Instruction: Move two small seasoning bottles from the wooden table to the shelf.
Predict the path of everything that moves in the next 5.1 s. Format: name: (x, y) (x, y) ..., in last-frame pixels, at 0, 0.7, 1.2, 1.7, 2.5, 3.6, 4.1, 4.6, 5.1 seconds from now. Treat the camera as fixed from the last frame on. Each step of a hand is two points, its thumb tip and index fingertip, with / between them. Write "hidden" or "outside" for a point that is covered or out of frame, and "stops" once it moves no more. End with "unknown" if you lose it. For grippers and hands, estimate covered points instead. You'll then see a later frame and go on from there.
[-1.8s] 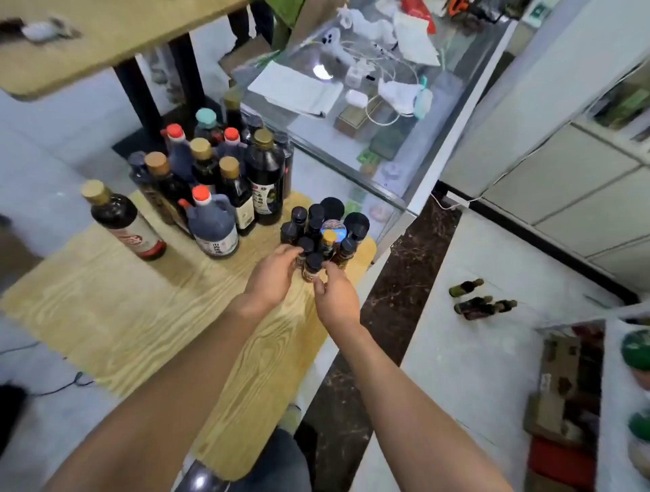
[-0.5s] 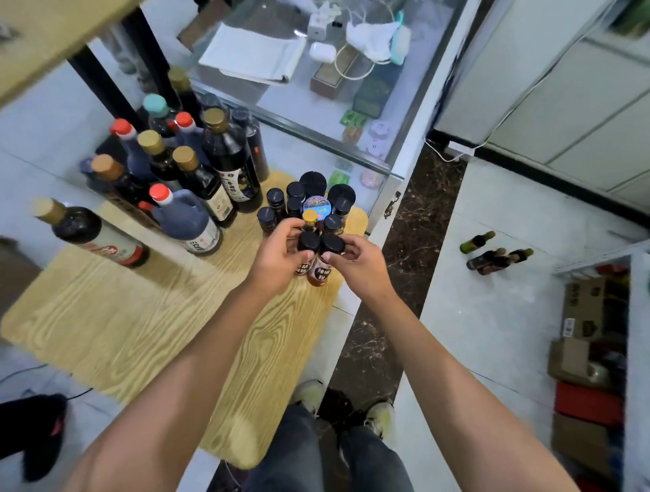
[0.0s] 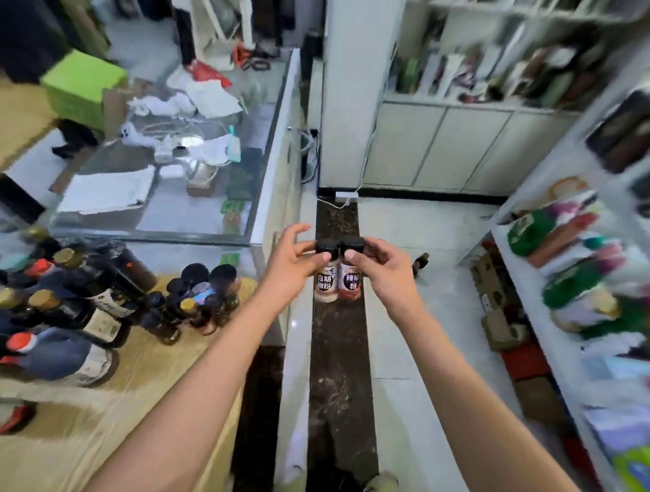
white pepper shaker: (326, 272) outside outside outside outside outside outside stops
red chili powder shaker: (350, 270) outside outside outside outside outside outside outside outside
left hand: (327, 257)/(313, 228) outside outside outside outside outside outside outside outside
right hand: (348, 258)/(350, 246) outside outside outside outside outside outside outside outside

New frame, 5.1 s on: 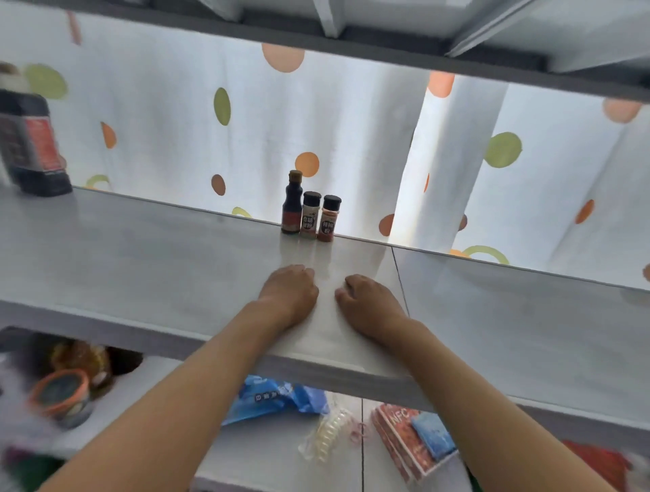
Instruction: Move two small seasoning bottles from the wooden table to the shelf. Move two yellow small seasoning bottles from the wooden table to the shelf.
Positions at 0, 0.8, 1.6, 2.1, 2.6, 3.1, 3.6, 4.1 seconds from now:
left hand: (310, 282)/(306, 285) outside unknown
right hand: (341, 288)/(348, 298) outside unknown

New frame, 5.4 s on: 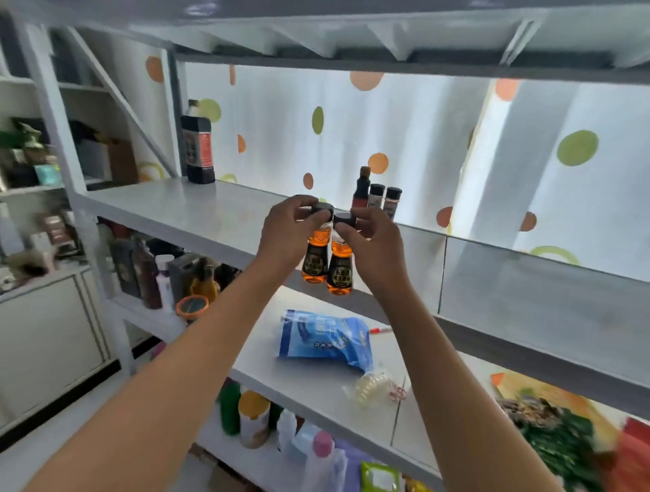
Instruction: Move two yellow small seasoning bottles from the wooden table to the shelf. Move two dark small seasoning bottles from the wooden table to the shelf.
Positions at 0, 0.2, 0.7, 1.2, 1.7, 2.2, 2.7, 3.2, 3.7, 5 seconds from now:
black-capped yellow oil bottle: (317, 249) (320, 223) (335, 220) (340, 220) (350, 207) (356, 201) stops
black-capped yellow oil bottle: (340, 258) (340, 233) (353, 222) (358, 223) (365, 209) (371, 204) stops
left hand: (328, 211)/(323, 203) (329, 189)/(324, 183) (343, 195)/(344, 188) (338, 237)/(334, 227) (348, 221)/(343, 215) (356, 215)/(348, 213) (353, 213)/(345, 211) (342, 216)/(339, 209) (339, 222)/(343, 221) unknown
right hand: (339, 224)/(349, 215) (337, 205)/(347, 199) (355, 201)/(368, 193) (349, 237)/(362, 233) (362, 223)/(364, 223) (368, 218)/(369, 218) (367, 215)/(374, 211) (366, 221)/(373, 217) (364, 228)/(365, 228) unknown

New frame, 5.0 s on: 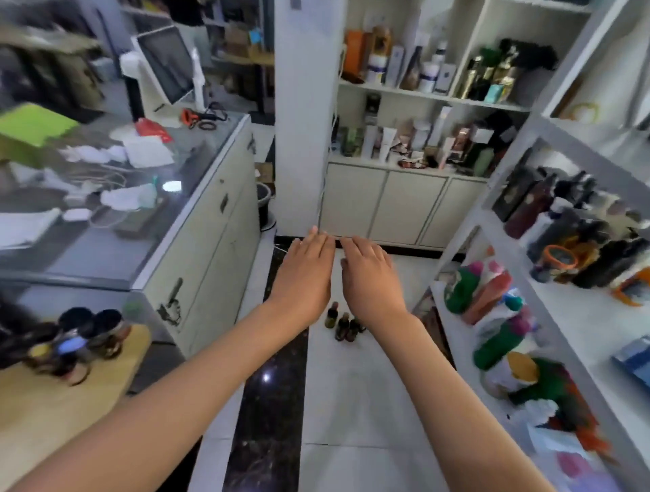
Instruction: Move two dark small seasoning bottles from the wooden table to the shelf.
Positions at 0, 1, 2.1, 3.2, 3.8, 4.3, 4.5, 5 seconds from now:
gold-capped dark bottle with red label: (59, 365) (7, 352) outside (508, 349) outside outside outside outside
black-capped amber oil bottle: (104, 346) (47, 330) (29, 340) (533, 333) outside outside outside outside
left hand: (323, 268)/(331, 226) (17, 359)/(22, 331) (14, 356)/(10, 343) (513, 278)/(492, 262) outside outside outside outside
right hand: (348, 263)/(343, 235) (83, 328)/(87, 315) (61, 343)/(68, 324) (510, 287)/(523, 272) outside outside outside outside

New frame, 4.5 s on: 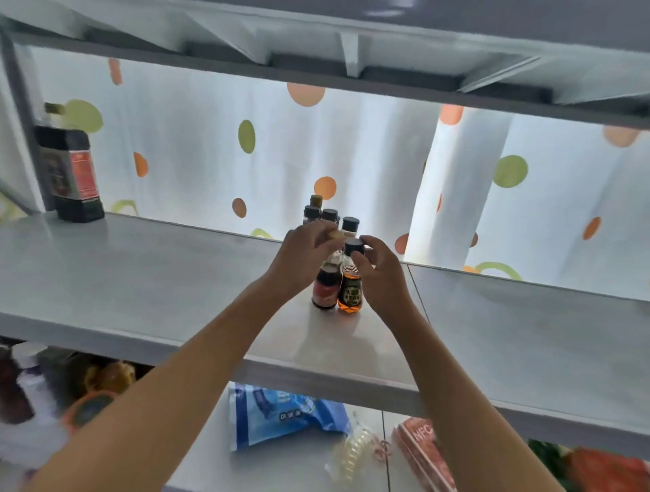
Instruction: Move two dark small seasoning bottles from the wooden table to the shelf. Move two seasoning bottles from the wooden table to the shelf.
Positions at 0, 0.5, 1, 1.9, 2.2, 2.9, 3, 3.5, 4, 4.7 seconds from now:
gold-capped dark bottle with red label: (328, 277) (330, 269) (325, 250) (304, 240) stops
black-capped amber oil bottle: (351, 278) (352, 276) (357, 257) (347, 240) stops
left hand: (341, 241)/(342, 232) (337, 287)/(333, 243) (328, 265)/(320, 248) (302, 259)/(294, 249) (300, 259)/(293, 250) (280, 266)/(280, 263) (285, 270)/(284, 262) (311, 354)/(309, 351) outside unknown
right hand: (356, 254)/(353, 237) (352, 286)/(355, 256) (355, 267)/(359, 256) (345, 259)/(350, 253) (345, 258)/(351, 256) (345, 274)/(341, 276) (343, 280)/(341, 282) (344, 355)/(339, 354) outside unknown

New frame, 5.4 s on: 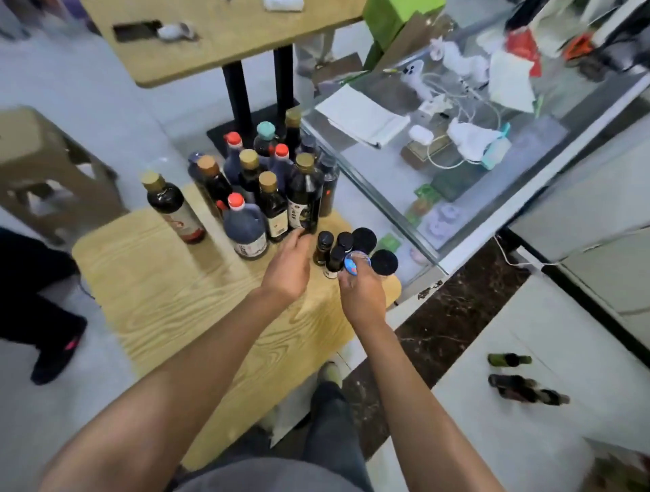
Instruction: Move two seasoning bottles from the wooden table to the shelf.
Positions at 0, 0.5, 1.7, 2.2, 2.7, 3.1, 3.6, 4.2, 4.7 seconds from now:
black-capped amber oil bottle: (323, 248) (325, 249) (427, 347) outside hidden hidden hidden hidden hidden
small soy sauce bottle with white label: (334, 262) (335, 259) (464, 374) outside hidden hidden hidden hidden hidden
left hand: (301, 259)/(311, 236) (321, 244)/(330, 232) (453, 350)/(450, 322) outside unknown
right hand: (341, 274)/(351, 258) (339, 262)/(341, 241) (499, 383)/(514, 365) outside unknown

